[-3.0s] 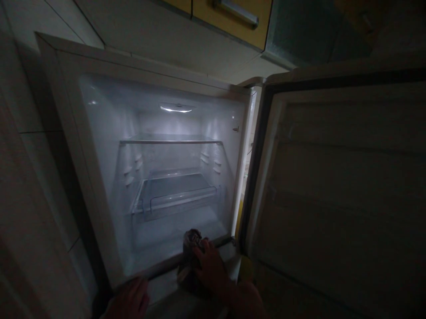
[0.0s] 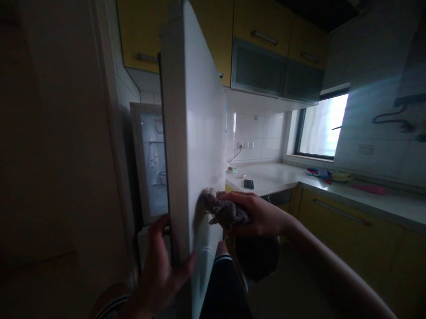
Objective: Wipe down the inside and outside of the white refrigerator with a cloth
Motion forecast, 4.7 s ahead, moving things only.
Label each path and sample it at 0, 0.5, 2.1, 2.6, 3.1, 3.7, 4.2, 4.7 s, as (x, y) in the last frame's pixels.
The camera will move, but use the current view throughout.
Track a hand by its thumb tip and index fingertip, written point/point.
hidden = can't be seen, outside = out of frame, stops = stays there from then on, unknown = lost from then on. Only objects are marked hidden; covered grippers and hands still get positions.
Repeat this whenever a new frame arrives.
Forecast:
brown patterned cloth: (243, 232) (225, 213) (204, 172) (195, 202) (181, 212) (175, 212) (173, 212) (170, 210)
white upper refrigerator door: (193, 159) (174, 165) (167, 149) (171, 141) stops
left hand: (193, 250)/(168, 216) (138, 210)/(125, 203) (151, 197)/(131, 188) (187, 198)/(182, 197) (178, 197)/(178, 197) (162, 204)/(161, 205) (152, 200)/(146, 206) (142, 199)/(136, 208)
right hand: (229, 235)/(213, 201) (215, 197)/(212, 185) (207, 175)/(204, 168) unknown

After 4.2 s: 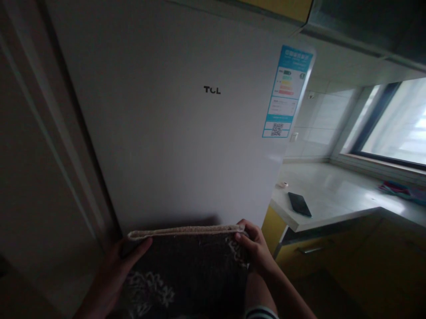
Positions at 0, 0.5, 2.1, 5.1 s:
brown patterned cloth: (185, 273) (179, 273) (189, 270) (246, 284)
left hand: (150, 238)/(144, 238) (129, 246)/(125, 246) (141, 244)/(134, 242) (224, 254)/(219, 240)
right hand: (235, 232)/(239, 235) (227, 251)/(234, 242) (235, 215)/(236, 212) (258, 264)/(258, 254)

